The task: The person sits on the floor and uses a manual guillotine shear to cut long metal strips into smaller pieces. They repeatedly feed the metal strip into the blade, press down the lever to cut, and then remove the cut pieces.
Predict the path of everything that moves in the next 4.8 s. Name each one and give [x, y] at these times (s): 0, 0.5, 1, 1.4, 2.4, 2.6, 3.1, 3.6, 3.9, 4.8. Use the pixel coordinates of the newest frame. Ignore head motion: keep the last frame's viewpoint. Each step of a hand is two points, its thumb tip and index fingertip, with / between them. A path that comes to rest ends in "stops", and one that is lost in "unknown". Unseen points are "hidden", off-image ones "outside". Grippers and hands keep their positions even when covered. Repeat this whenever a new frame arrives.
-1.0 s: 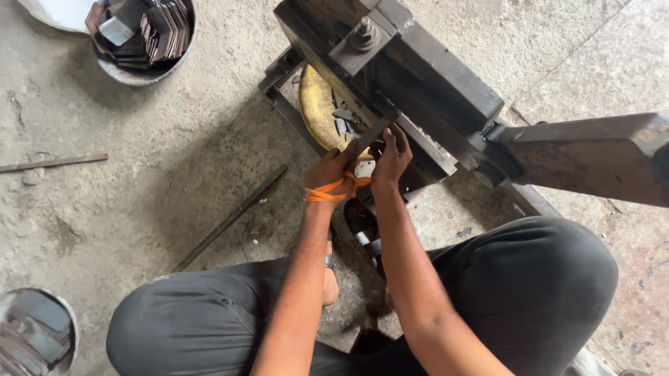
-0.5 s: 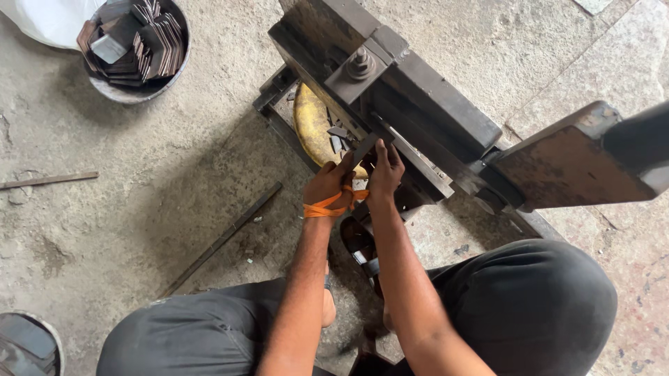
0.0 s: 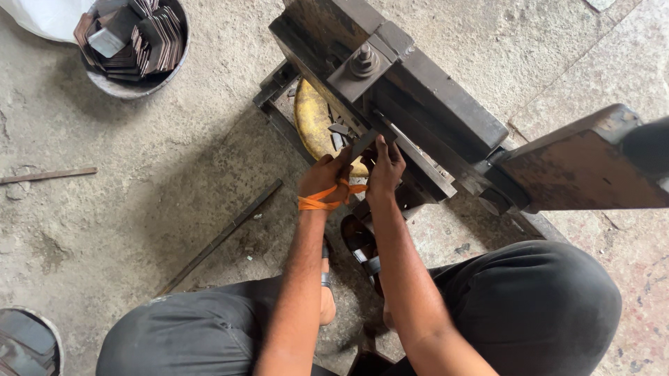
short flat dark metal strip: [360, 146] [359, 147] [360, 150] [364, 141] [351, 126] [351, 125] [351, 125] [346, 127] [355, 151] [369, 144]
left hand: [349, 168]/[349, 146] [350, 177]/[353, 148] [317, 149]/[306, 137] [329, 146]/[311, 130] [334, 130]/[315, 119] [334, 130]/[311, 120] [334, 132]/[309, 117] [317, 133]/[309, 121] [336, 163]/[334, 149] [357, 156]/[357, 144]
right hand: [382, 138]/[375, 137] [370, 144]/[370, 135] [373, 150]/[377, 147] [379, 147]/[377, 143] [371, 133]/[365, 133] [370, 133]/[366, 131] [365, 132]/[365, 129] [358, 130]/[359, 128] [372, 145]/[372, 144] [381, 142]/[379, 138]

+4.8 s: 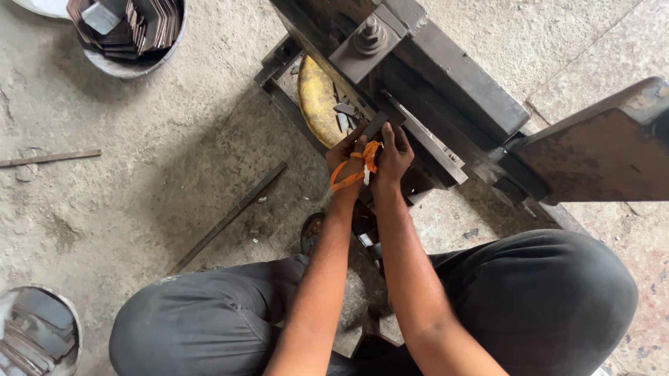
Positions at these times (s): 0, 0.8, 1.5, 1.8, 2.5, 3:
left hand: [363, 137]/[363, 125] [364, 135]/[364, 123] [357, 143]/[356, 131] [359, 140]/[358, 130] [369, 116]/[363, 108] [372, 114]/[364, 109]
right hand: [389, 122]/[387, 117] [388, 124]/[386, 119] [385, 133]/[386, 130] [391, 135]/[392, 134] [385, 132]/[390, 117] [386, 132]/[390, 116]

